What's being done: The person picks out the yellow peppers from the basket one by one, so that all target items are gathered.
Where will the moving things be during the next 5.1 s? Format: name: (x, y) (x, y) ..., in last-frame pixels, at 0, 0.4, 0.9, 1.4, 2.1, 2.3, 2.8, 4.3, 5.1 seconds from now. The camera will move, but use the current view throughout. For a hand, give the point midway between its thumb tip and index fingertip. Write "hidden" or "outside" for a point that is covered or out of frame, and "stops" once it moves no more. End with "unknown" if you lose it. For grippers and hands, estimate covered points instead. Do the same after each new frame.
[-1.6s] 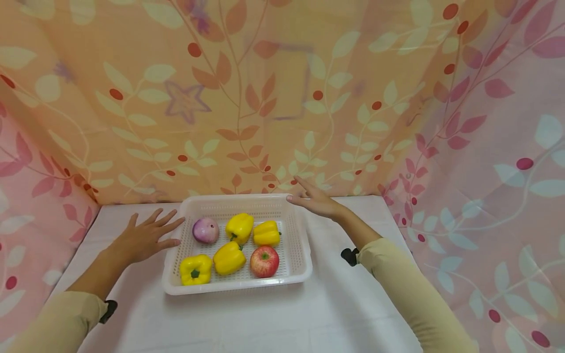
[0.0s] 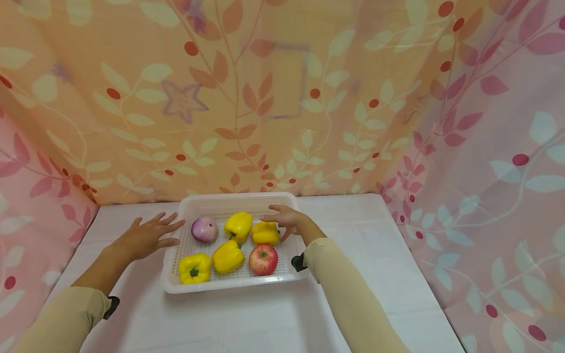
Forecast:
small yellow bell pepper: (266, 232) (266, 234) (265, 233) (267, 227) (287, 196) (298, 192) (326, 193) (350, 219) (351, 218)
right hand: (263, 212) (260, 218) (258, 222) (260, 219) (281, 189) (292, 185) (324, 184) (357, 209) (332, 172)

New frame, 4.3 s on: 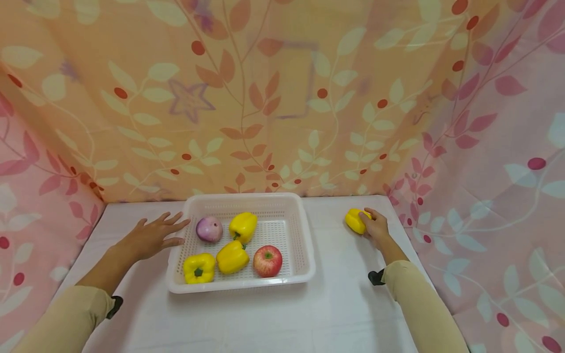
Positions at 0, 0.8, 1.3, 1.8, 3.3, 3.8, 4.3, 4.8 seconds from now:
yellow bell pepper: (244, 227) (244, 227) (244, 227) (244, 227) (241, 226) (242, 227) (248, 220) (258, 209)
right hand: (364, 211) (339, 173) (290, 181) (265, 198) (238, 222) (238, 222) (245, 214) (259, 205)

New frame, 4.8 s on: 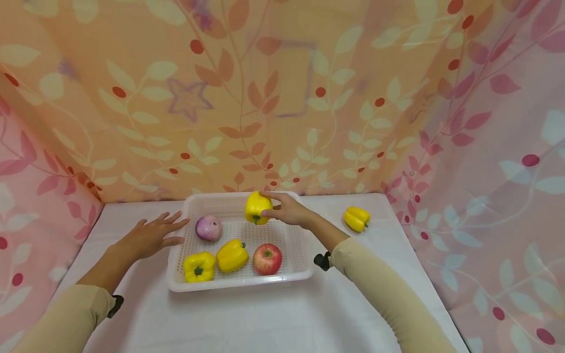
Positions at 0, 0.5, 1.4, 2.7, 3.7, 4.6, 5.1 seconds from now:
yellow bell pepper: (258, 208) (287, 195) (325, 208) (325, 221) stops
right hand: (259, 203) (289, 191) (327, 203) (330, 215) (316, 186) (254, 208) (240, 231)

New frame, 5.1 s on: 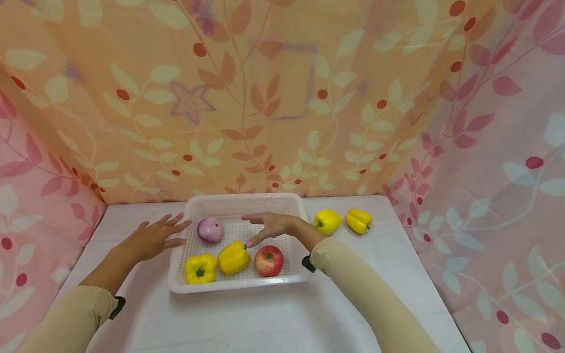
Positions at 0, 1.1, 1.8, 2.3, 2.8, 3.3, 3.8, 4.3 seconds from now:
yellow bell pepper: (234, 257) (233, 258) (234, 258) (235, 250) (264, 224) (303, 209) (333, 210) (356, 222)
right hand: (241, 233) (225, 251) (227, 256) (231, 249) (262, 221) (301, 206) (333, 206) (356, 218)

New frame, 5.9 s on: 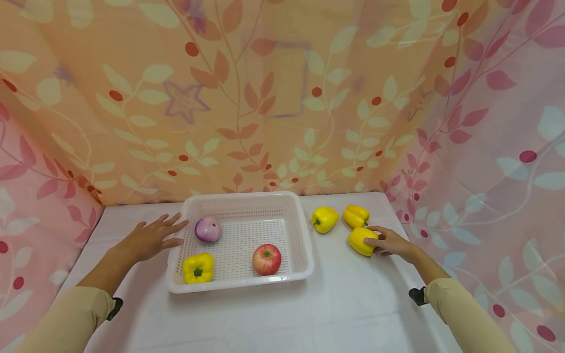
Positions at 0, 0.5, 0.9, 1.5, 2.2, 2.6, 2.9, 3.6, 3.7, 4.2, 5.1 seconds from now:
squat yellow bell pepper: (199, 269) (199, 269) (199, 269) (199, 269) (199, 269) (199, 269) (199, 269) (199, 269) (199, 269) (198, 269) (206, 258)
right hand: (366, 236) (369, 222) (355, 205) (290, 199) (242, 212) (223, 224) (209, 233) (193, 252) (193, 254) (192, 261) (200, 252)

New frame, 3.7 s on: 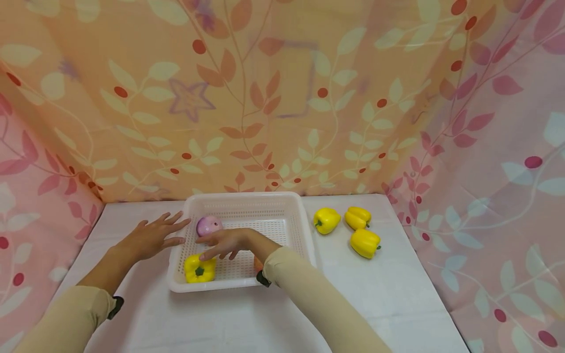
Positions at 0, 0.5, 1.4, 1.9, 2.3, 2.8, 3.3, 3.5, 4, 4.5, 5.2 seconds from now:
squat yellow bell pepper: (200, 269) (200, 268) (208, 258) (231, 243) (265, 229) (299, 212) (324, 216) (330, 221) (339, 240) (337, 249) hidden
right hand: (195, 254) (194, 260) (202, 251) (227, 237) (263, 223) (301, 206) (326, 208) (333, 216) (342, 234) (339, 244) unknown

